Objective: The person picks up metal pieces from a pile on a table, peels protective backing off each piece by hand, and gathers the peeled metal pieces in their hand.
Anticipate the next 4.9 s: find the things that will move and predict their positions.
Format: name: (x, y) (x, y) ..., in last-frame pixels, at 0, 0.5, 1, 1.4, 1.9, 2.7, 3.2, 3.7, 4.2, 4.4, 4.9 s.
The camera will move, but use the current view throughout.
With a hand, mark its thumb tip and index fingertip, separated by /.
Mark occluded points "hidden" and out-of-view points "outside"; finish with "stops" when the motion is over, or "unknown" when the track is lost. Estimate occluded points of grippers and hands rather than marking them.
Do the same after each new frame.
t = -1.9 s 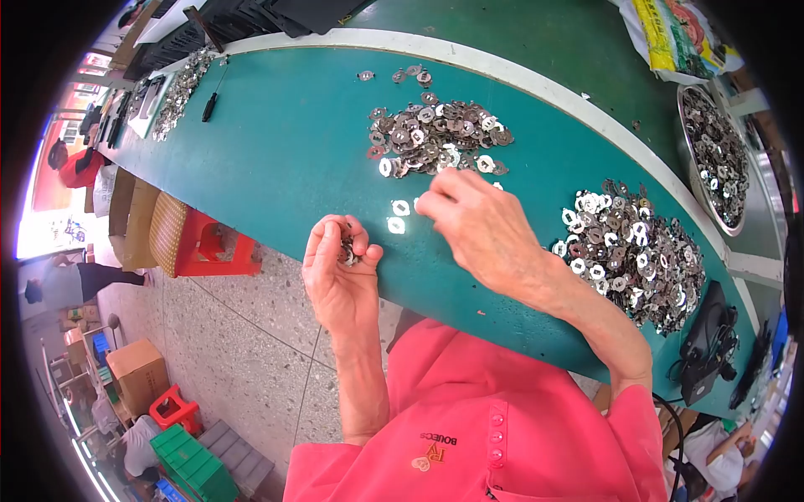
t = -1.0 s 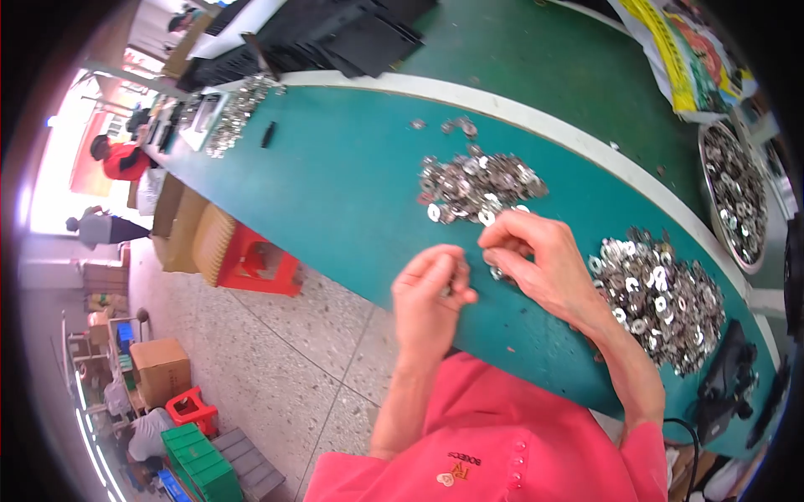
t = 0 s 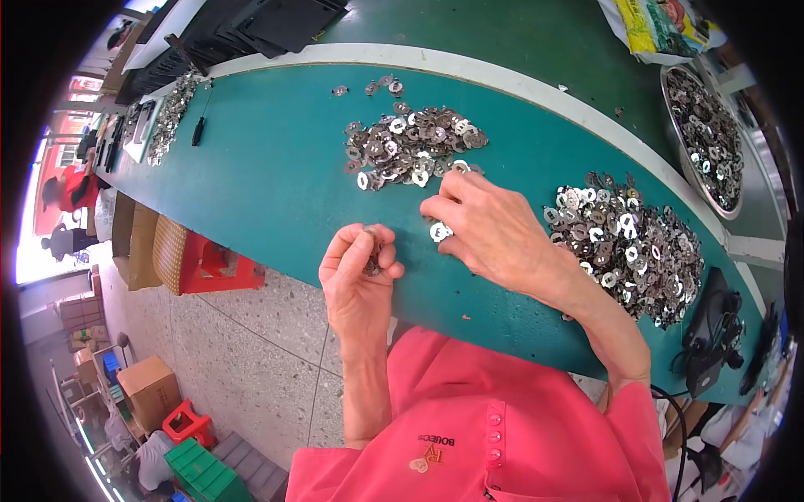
handful of metal pieces: (373, 260) (371, 256) (374, 257) (374, 257) (375, 257) (403, 254) (407, 266) (407, 260) (403, 260) (402, 264) (394, 264)
oval metal piece: (438, 232) (438, 232) (438, 232) (436, 245) (436, 239) (421, 232) (426, 216) (426, 232) hidden hidden hidden
left hand: (361, 236)/(366, 230) (374, 241)/(373, 218) (377, 240)/(377, 215) (380, 239)/(378, 220) (380, 238)/(379, 218) (409, 235)/(415, 216) (405, 234)/(407, 232) (413, 239)/(413, 216) (405, 245)/(405, 226) (400, 245)/(399, 232) (398, 241)/(395, 221)
right hand: (458, 239)/(449, 218) (464, 227)/(459, 224) (458, 239)/(446, 226) (453, 239)/(445, 236) (459, 232)/(450, 226) (423, 223)/(426, 218) (436, 212)/(436, 213) (439, 234)/(428, 225) (470, 235)/(463, 218) (472, 235)/(468, 224) (466, 252)/(461, 245)

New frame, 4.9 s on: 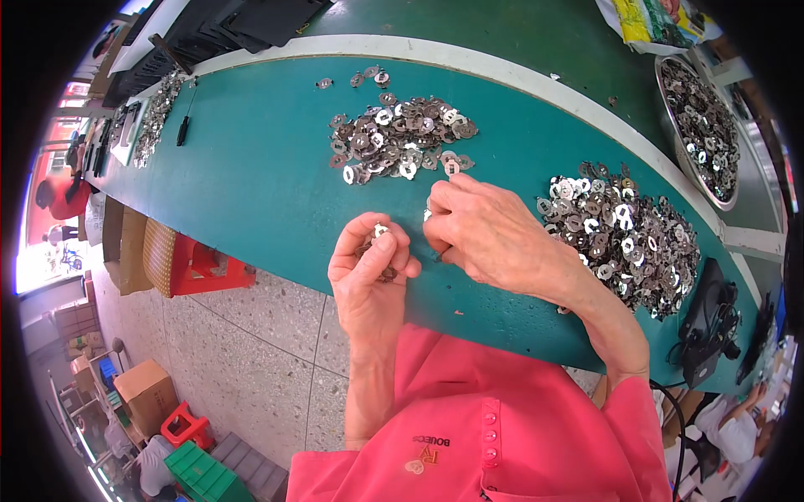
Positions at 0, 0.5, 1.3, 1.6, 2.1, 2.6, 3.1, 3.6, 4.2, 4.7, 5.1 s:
oval metal piece: hidden hidden (432, 219) (424, 206) (416, 225) (403, 228) hidden hidden hidden hidden hidden
oval metal piece: hidden hidden hidden hidden hidden (456, 228) (450, 226) (434, 207) (433, 232) (421, 232) (423, 232)
left hand: (386, 237)/(382, 216) (408, 235)/(403, 219) (379, 229)/(390, 220) (390, 227)/(398, 220) (395, 227)/(405, 218) (397, 232)/(399, 225) (417, 241)/(411, 232) (408, 234)/(407, 207) (419, 233)/(415, 219) (407, 236)/(406, 217) (410, 233)/(410, 214)
right hand: (457, 246)/(452, 239) (433, 226)/(434, 220) (443, 220)/(440, 209) (430, 204)/(431, 200) (430, 224)/(422, 216) (477, 218)/(467, 200) (470, 229)/(467, 214) (446, 220)/(447, 211) (444, 248)/(443, 234) (439, 234)/(434, 222) (448, 234)/(442, 227)

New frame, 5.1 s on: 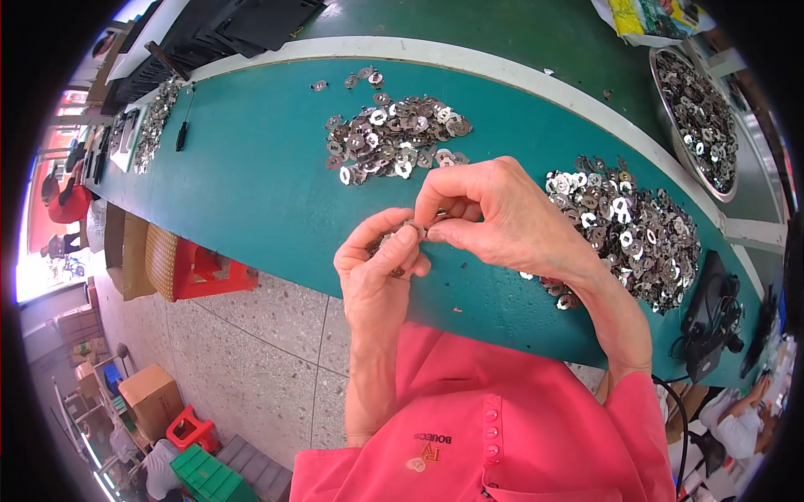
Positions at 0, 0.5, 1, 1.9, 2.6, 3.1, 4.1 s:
handful of metal pieces: (387, 251) (387, 254) (377, 256) (388, 254) (392, 256) (387, 250) (468, 222)
oval metal piece: (418, 230) (418, 230) (398, 224) (415, 221) (422, 223) (431, 223) (559, 194)
left hand: (405, 231)/(405, 212) (407, 234)/(407, 214) (392, 236)/(393, 211) (401, 230)/(403, 218) (406, 228)/(408, 213) (414, 230)/(416, 211) (503, 211)/(504, 200)
right hand: (443, 231)/(437, 224) (445, 235)/(443, 225) (432, 238)/(419, 228) (431, 216)/(420, 208) (439, 219)/(422, 211) (442, 226)/(423, 211) (572, 200)/(571, 191)

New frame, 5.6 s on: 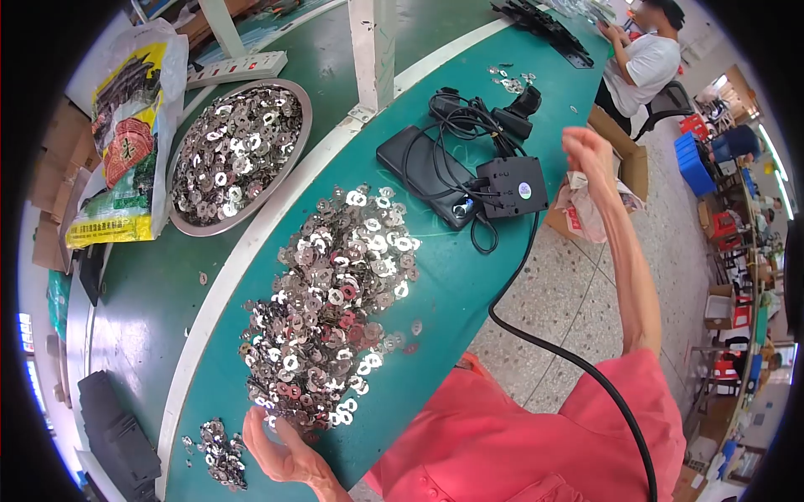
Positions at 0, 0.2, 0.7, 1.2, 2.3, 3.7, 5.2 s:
handful of metal pieces: (273, 424) (274, 424) (270, 426) (219, 472) hidden hidden hidden
oval metal piece: hidden hidden hidden (242, 468) (228, 451) (226, 472) (224, 474)
left hand: (275, 424)/(254, 411) (277, 422)/(258, 408) (266, 433)/(245, 417) (224, 462)/(202, 458) (231, 471)/(217, 468) (237, 468)/(221, 461) (226, 476)/(219, 466)
right hand: (566, 141)/(562, 137) (550, 102)/(551, 101) (564, 188)/(564, 203) (401, 472)/(381, 473) (259, 459)/(249, 454) (228, 471)/(234, 468) (250, 452)/(237, 450)

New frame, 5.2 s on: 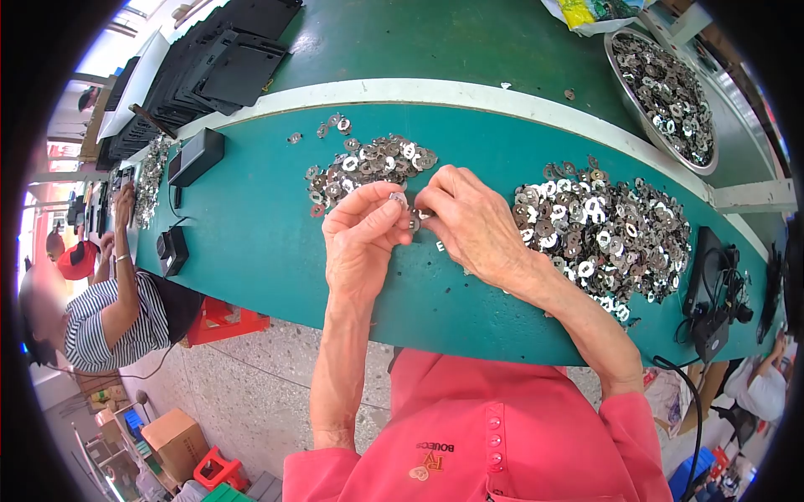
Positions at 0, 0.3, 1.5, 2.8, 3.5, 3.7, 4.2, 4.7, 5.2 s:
handful of metal pieces: hidden hidden hidden hidden (395, 231) (392, 232) (380, 227) (368, 223) (355, 219)
oval metal piece: (423, 215) (425, 202) (413, 205) (435, 201) (413, 213) (413, 212) (415, 206) (404, 206) hidden
left hand: (389, 204)/(394, 187) (385, 203)/(390, 186) (399, 204)/(404, 195) (394, 201)/(407, 210) (390, 206)/(407, 207) (388, 205)/(405, 205) (389, 205)/(402, 204) (388, 202)/(400, 199) (341, 200)/(353, 204)
right hand: (433, 221)/(428, 203) (437, 207)/(434, 206) (429, 212)/(423, 202) (444, 196)/(432, 186) (430, 211)/(414, 194) (425, 217)/(413, 203) (430, 212)/(423, 205) (420, 211)/(413, 204) (417, 242)/(415, 221)

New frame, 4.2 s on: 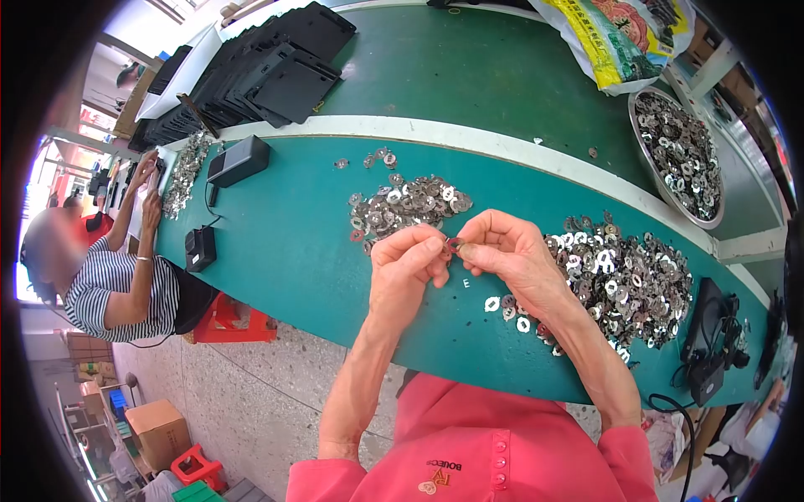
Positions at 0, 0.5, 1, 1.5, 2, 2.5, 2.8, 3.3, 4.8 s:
handful of metal pieces: (421, 259) (411, 254) (401, 249) (395, 255) hidden hidden hidden (381, 247) hidden
oval metal piece: hidden hidden (442, 263) (446, 259) (452, 240) (438, 240) hidden hidden hidden
oval metal piece: hidden hidden hidden hidden hidden hidden hidden (469, 252) (427, 261)
left hand: (432, 241)/(443, 241) (431, 238)/(442, 237) (391, 230)/(400, 235) (394, 233)/(402, 218) (443, 244)/(443, 239) (427, 235)/(430, 230) (410, 230)/(418, 226) (370, 222)/(379, 214) (369, 225)/(378, 220)
right hand: (468, 252)/(462, 245) (460, 250)/(453, 243) (449, 277)/(450, 258) (452, 253)/(453, 254) (463, 243)/(458, 248) (461, 249)/(454, 241) (461, 256)/(457, 243) (477, 258)/(475, 238) (437, 264)/(436, 254)

